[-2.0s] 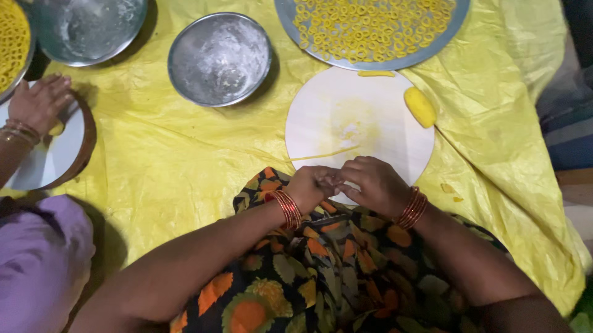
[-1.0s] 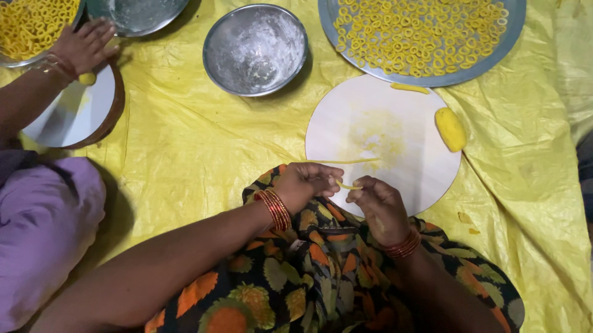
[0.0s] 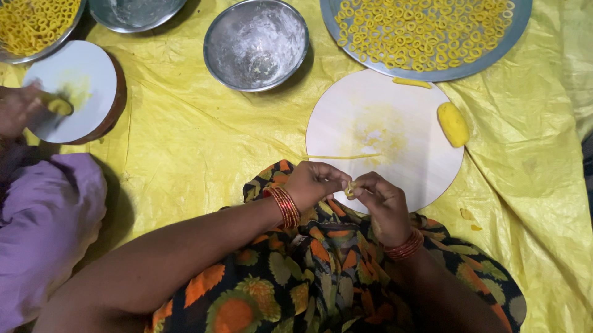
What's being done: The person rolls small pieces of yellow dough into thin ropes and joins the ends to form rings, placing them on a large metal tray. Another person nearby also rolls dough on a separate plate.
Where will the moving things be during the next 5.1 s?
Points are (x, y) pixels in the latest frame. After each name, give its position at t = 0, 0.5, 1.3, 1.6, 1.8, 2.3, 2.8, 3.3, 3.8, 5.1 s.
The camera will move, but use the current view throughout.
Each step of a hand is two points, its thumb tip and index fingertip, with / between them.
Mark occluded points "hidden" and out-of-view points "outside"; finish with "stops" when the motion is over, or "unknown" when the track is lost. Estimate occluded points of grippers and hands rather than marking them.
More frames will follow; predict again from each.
small yellow dough piece: (349, 190) (349, 190) (345, 192) (343, 193) (346, 187) (345, 193) (344, 192) (342, 194) (412, 122) hidden
left hand: (345, 185)/(347, 182) (348, 198)/(347, 189) (340, 188)/(339, 187) (340, 189)/(341, 184) (343, 192)/(343, 187) (340, 193)/(340, 190) (341, 190)/(340, 189) (339, 194)/(335, 191) (344, 190)/(338, 185) (353, 218)/(344, 213)
right hand: (357, 191)/(353, 189) (355, 193)/(356, 184) (350, 196)/(351, 185) (350, 196)/(349, 186) (351, 194)/(352, 186) (350, 194)/(351, 184) (356, 188)/(350, 183) (357, 186)/(341, 184) (424, 108)/(419, 106) (370, 163)/(371, 159)

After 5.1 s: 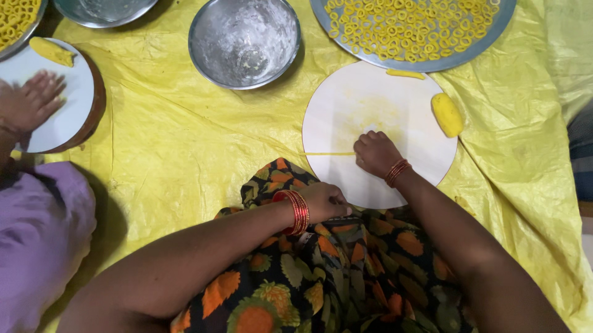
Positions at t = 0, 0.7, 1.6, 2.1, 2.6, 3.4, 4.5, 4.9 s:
small yellow dough piece: hidden hidden (369, 153) (403, 150) (403, 154) (403, 160) (400, 165) (398, 166)
right hand: (360, 156)/(361, 152) (370, 153)/(372, 146) (381, 151)/(378, 149) (415, 163)/(414, 151) (380, 175)/(401, 146) (382, 204)/(399, 172) (394, 206)/(408, 174) (403, 170)/(403, 160)

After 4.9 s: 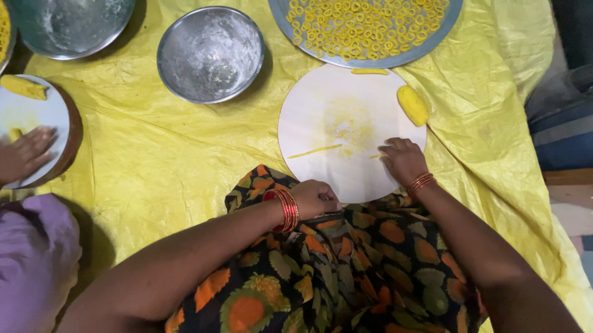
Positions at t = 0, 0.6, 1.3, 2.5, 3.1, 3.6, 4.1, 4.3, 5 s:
small yellow dough piece: (378, 156) (343, 167) (338, 176) (339, 178) (335, 183) stops
left hand: (341, 207)/(333, 209) (336, 186)/(333, 180) (331, 166)/(331, 166) (336, 177)/(336, 175) (332, 181)/(331, 181) stops
right hand: (384, 160)/(382, 151) (351, 169)/(352, 165) (341, 186)/(341, 176) (345, 178)/(342, 176) (339, 183)/(341, 169) (340, 184)/(342, 169) (342, 182)/(345, 168) stops

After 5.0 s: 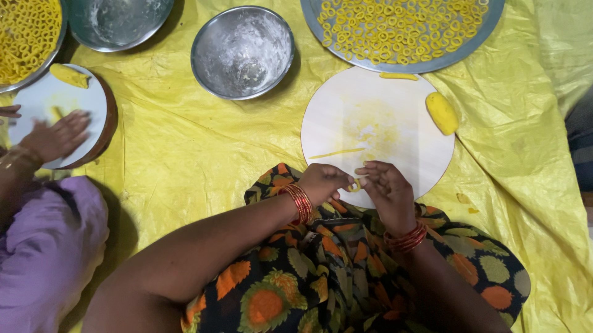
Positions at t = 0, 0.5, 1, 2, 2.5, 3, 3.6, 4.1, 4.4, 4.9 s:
thin yellow dough rope: (337, 153) (337, 153) (337, 153) (338, 154) (333, 155) (343, 170) (342, 174) (344, 146) stops
small yellow dough piece: hidden hidden hidden hidden hidden (360, 176) (372, 167) (397, 155) (394, 155) hidden
left hand: (351, 180)/(351, 183) (353, 177)/(351, 180) (352, 178)/(346, 172) (352, 189)/(349, 188) (347, 189)/(342, 186) (345, 174)/(344, 168) (347, 167)/(344, 168) (352, 176)/(346, 165) (351, 179)/(348, 171) (352, 179)/(348, 171)
right hand: (363, 180)/(366, 165) (361, 181)/(364, 165) (361, 179)/(360, 170) (358, 155)/(355, 149) (353, 156)/(353, 154) (354, 169)/(350, 170) (373, 171)/(373, 167) (402, 158)/(396, 152) (396, 158)/(392, 155) (378, 178)/(396, 150)

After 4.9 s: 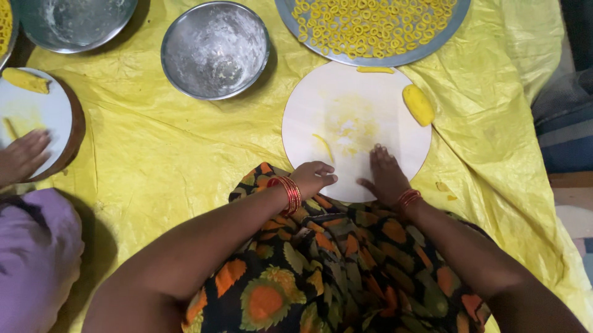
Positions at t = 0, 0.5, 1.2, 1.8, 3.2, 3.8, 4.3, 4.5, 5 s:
small yellow dough piece: hidden hidden hidden (375, 161) (375, 170) (338, 181) (340, 180) (344, 174) (351, 167)
left hand: (336, 178)/(331, 171) (336, 178)/(330, 171) (337, 179)/(332, 172) (339, 180)/(334, 173) (337, 181)/(332, 175) (334, 174)/(331, 168) (330, 176)/(332, 166) (331, 175)/(329, 164) (335, 167)/(335, 157)
right hand: (359, 175)/(375, 147) (352, 163)/(371, 133) (360, 169)/(379, 140) (364, 204)/(373, 171) (382, 174)/(382, 169) (350, 184)/(353, 179) (349, 185)/(347, 179) (352, 182)/(352, 175) (366, 170)/(362, 162)

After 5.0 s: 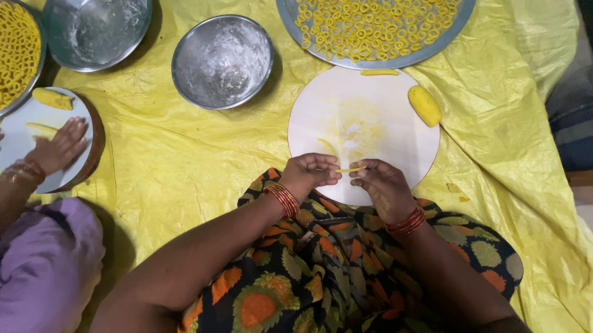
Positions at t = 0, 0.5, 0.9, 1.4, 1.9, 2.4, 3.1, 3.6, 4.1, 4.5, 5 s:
small yellow dough piece: (350, 170) (352, 167) (348, 174) (344, 176) (345, 179) (346, 179) (340, 178) stops
left hand: (334, 171)/(335, 161) (335, 165)/(337, 159) (338, 168)/(338, 160) (340, 173)/(343, 166) (341, 178)/(341, 179) (343, 176)/(342, 179) (340, 178)/(340, 178) (343, 181)/(341, 184) (339, 173)/(339, 174) (340, 176)/(341, 178) (336, 176)/(340, 180)
right hand: (365, 173)/(361, 165) (369, 167)/(367, 158) (360, 169)/(359, 161) (348, 177)/(349, 167) (348, 177)/(352, 164) (353, 177)/(352, 164) (350, 178)/(346, 169) (348, 180)/(344, 176) (351, 175)/(348, 166) (346, 178)/(346, 173) (345, 180)/(341, 172)

